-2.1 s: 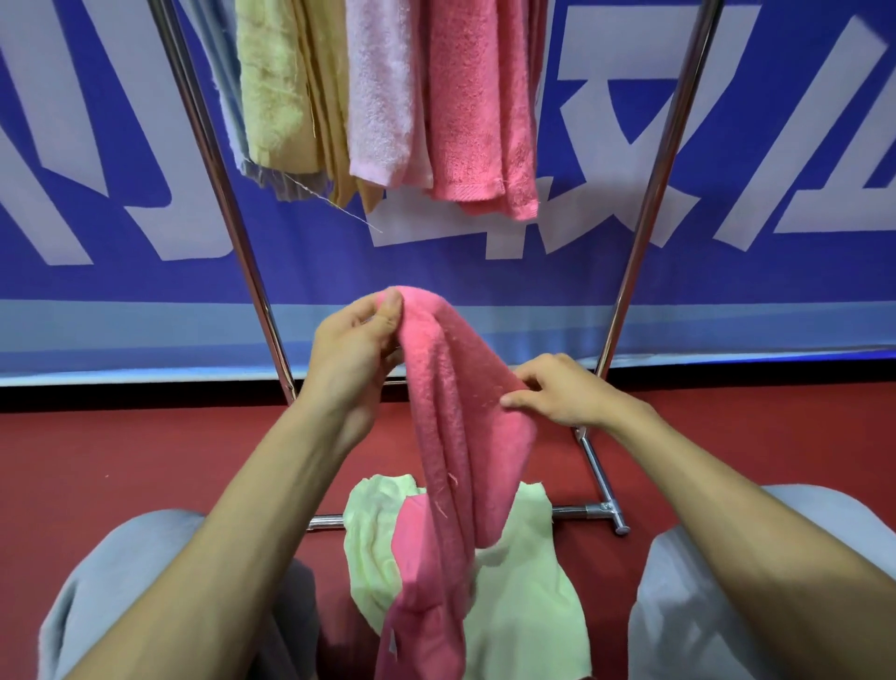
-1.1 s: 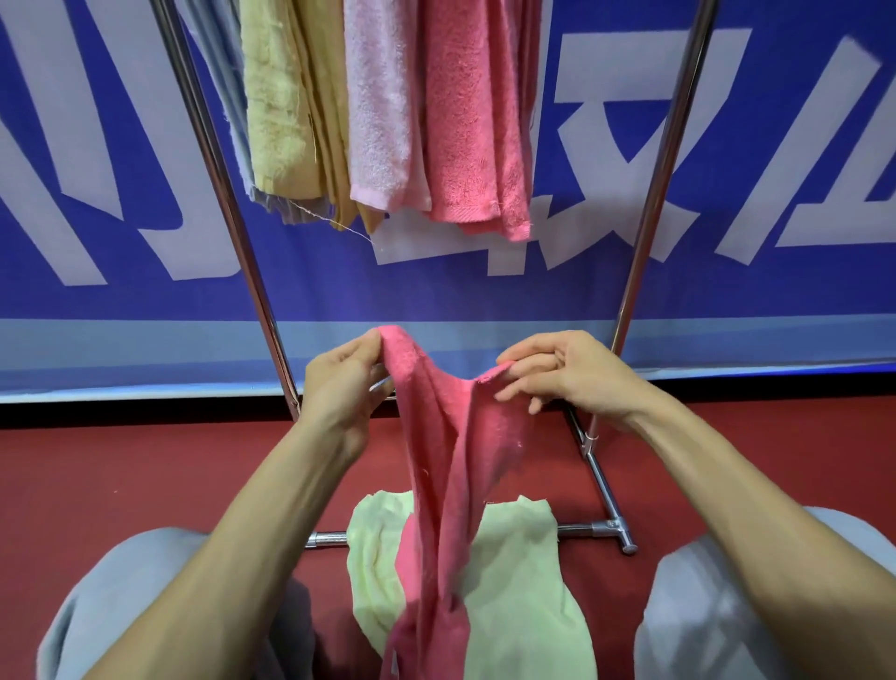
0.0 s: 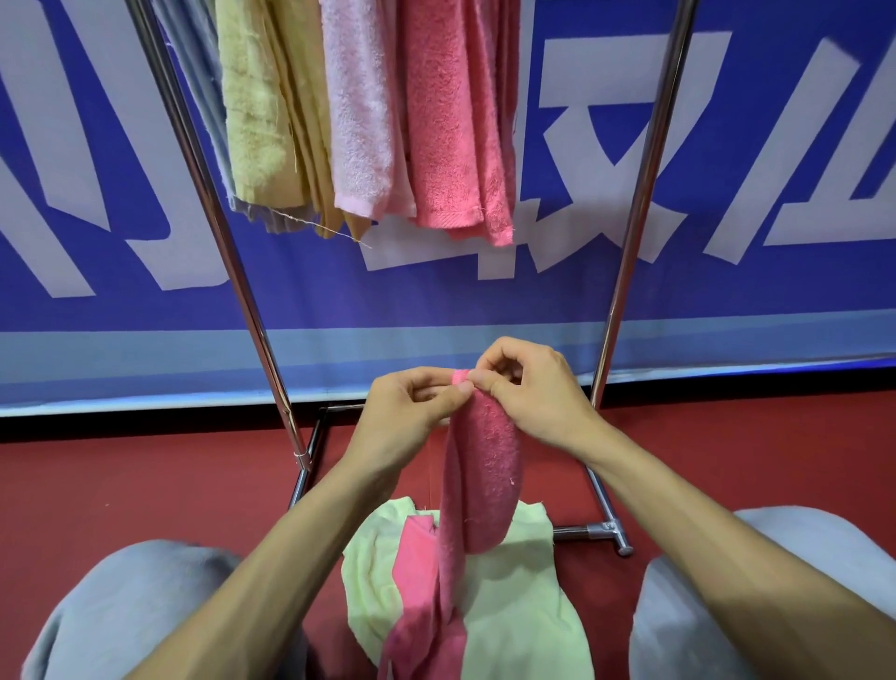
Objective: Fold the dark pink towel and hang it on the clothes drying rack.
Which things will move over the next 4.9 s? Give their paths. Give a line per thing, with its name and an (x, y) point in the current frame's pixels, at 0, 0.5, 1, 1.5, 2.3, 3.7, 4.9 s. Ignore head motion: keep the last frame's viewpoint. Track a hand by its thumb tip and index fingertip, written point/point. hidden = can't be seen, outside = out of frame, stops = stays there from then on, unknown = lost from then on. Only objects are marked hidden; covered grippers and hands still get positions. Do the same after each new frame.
dark pink towel: (462, 516) (434, 515) (424, 508) (444, 517) (435, 314) (475, 491) (470, 529)
left hand: (468, 386)/(475, 382) (447, 364)/(456, 372) (383, 371)/(404, 375) (400, 352)/(395, 345) outside (407, 353)/(411, 360) (467, 389)/(458, 369)
right hand: (466, 372)/(479, 380) (465, 364)/(438, 420) (474, 411)/(497, 418) (520, 375)/(515, 383) outside (522, 324)/(530, 329) (467, 364)/(461, 369)

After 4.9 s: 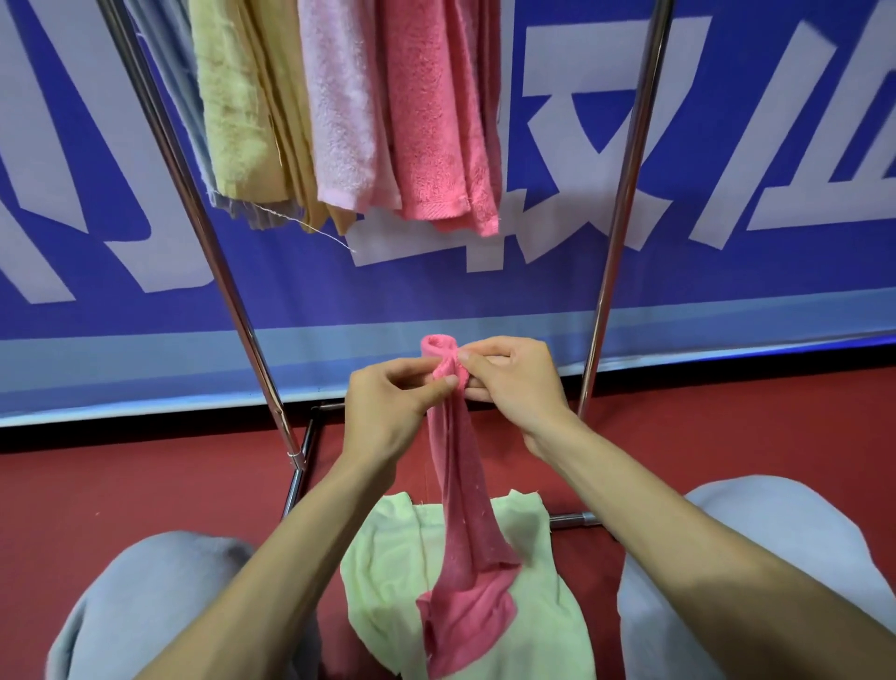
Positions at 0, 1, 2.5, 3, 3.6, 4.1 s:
dark pink towel: (466, 519) (481, 511) (463, 327) (504, 69) (501, 207) (472, 369)
left hand: (459, 381)/(450, 361) (410, 410)/(437, 309) outside unknown
right hand: (458, 355)/(453, 360) (472, 351)/(470, 342) outside unknown

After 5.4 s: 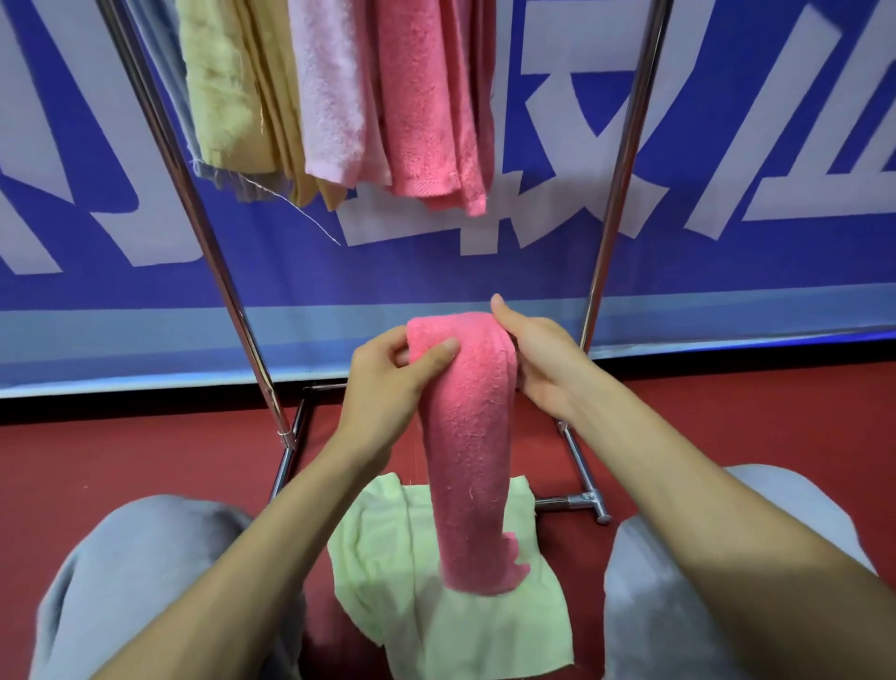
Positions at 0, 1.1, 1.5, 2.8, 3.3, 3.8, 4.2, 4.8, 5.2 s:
dark pink towel: (469, 442) (479, 444) (474, 447) (491, 425) (470, 425) (442, 433) (471, 343) (636, 102) outside
left hand: (455, 342)/(455, 336) (450, 351)/(461, 368) (451, 349)/(465, 344) (457, 375)/(459, 374) (449, 362)/(468, 352) (446, 308)/(460, 326) (473, 175)/(487, 207) outside outside
right hand: (485, 300)/(468, 335) (466, 317)/(469, 310) (481, 322)/(479, 328) (479, 315)/(478, 302) (502, 316)/(501, 299) (510, 307)/(511, 298) (491, 197)/(464, 213) outside outside

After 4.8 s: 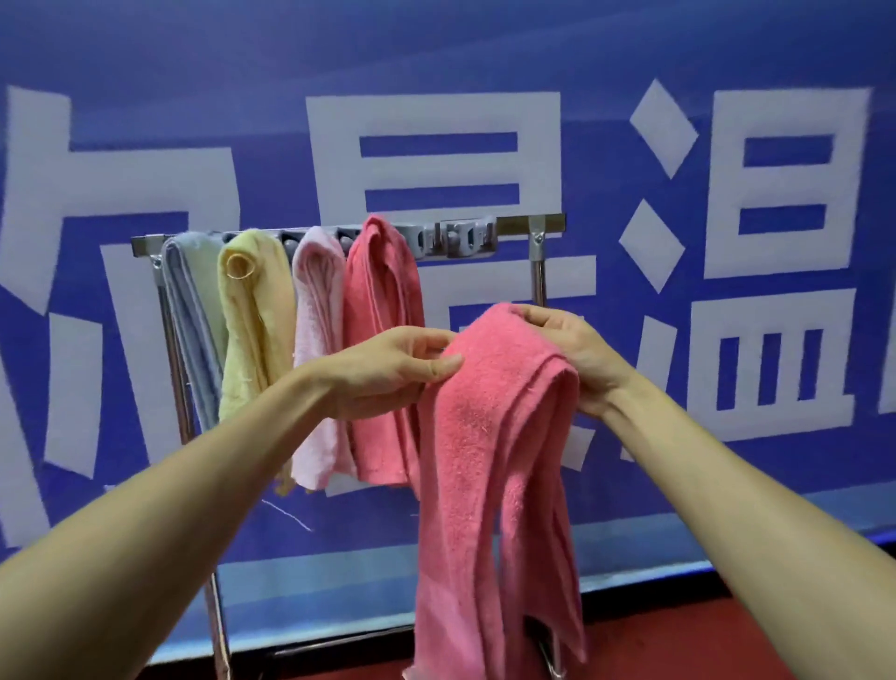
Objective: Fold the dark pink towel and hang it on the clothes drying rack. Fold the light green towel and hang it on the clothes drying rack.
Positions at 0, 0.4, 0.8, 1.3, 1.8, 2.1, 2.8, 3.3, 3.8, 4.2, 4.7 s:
dark pink towel: (493, 463) (468, 326) (455, 298) (437, 330) (395, 483) stops
left hand: (461, 365)/(488, 363) (450, 228)/(431, 255) (418, 197)/(410, 190) (412, 237)/(406, 252) (415, 382)/(436, 361) (433, 543)/(447, 526) outside outside outside (393, 654)/(393, 588) (394, 674)/outside
right hand: (502, 327)/(486, 318) (481, 233)/(484, 227) (471, 215)/(461, 218) (455, 247)/(453, 249) (502, 367)/(490, 368) (494, 525)/(490, 529) outside outside outside/(458, 671) (403, 650)/(406, 614) outside/(434, 676)

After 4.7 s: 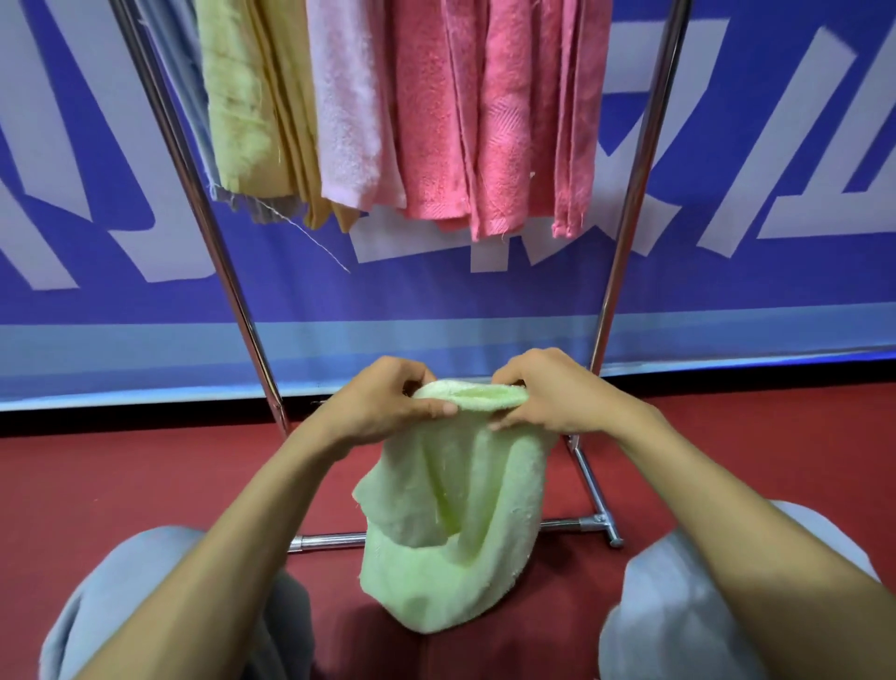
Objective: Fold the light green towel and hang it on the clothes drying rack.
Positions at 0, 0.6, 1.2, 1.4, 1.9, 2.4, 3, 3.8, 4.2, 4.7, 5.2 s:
light green towel: (455, 505) (439, 483) (461, 457) (423, 440) (425, 478) (446, 506) (440, 513) (473, 469) (482, 456) (456, 446) (448, 216)
left hand: (461, 406)/(435, 409) (436, 389)/(414, 405) (359, 292)/(387, 322) (311, 282)/(340, 293) (385, 334)/(396, 343) (438, 374)/(443, 373) (424, 379)/(454, 366) (466, 395)/(452, 350) (451, 360)/(437, 374) (412, 301)/(425, 286) outside
right hand: (484, 429)/(498, 412) (480, 334)/(493, 346) (518, 352)/(528, 361) (518, 376)/(520, 384) (483, 372)/(487, 378) (453, 369)/(456, 372) (447, 411)/(453, 380) (522, 303)/(516, 306) (557, 306)/(546, 298) (556, 277)/(544, 263) outside

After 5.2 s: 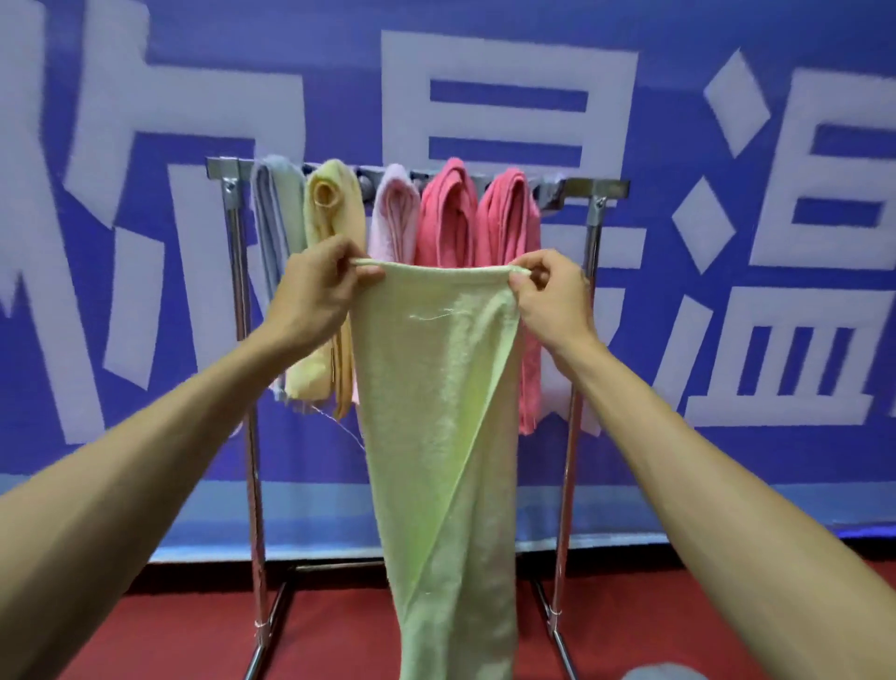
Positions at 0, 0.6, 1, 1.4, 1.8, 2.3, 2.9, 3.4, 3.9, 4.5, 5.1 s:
light green towel: (445, 463) (432, 450) (425, 558) (437, 644) (427, 666) (436, 665) (443, 647) (431, 640) (389, 615) (445, 599) (479, 569)
left hand: (379, 261)/(370, 272) (369, 251)/(378, 253) (386, 418)/(396, 426) (399, 519)/(409, 525) (413, 537)/(418, 535) (424, 534)/(421, 517) (424, 541)/(406, 478) (425, 506)/(426, 513) (356, 468)/(362, 475) (397, 482)/(410, 483) (447, 491)/(448, 481)
right hand: (513, 270)/(506, 264) (512, 266)/(499, 267) (493, 416)/(484, 421) (472, 520)/(466, 513) (440, 524)/(436, 521) (434, 523)/(431, 522) (458, 515)/(443, 511) (449, 504)/(441, 490) (411, 578)/(411, 577) (452, 481)/(437, 478) (488, 440)/(480, 436)

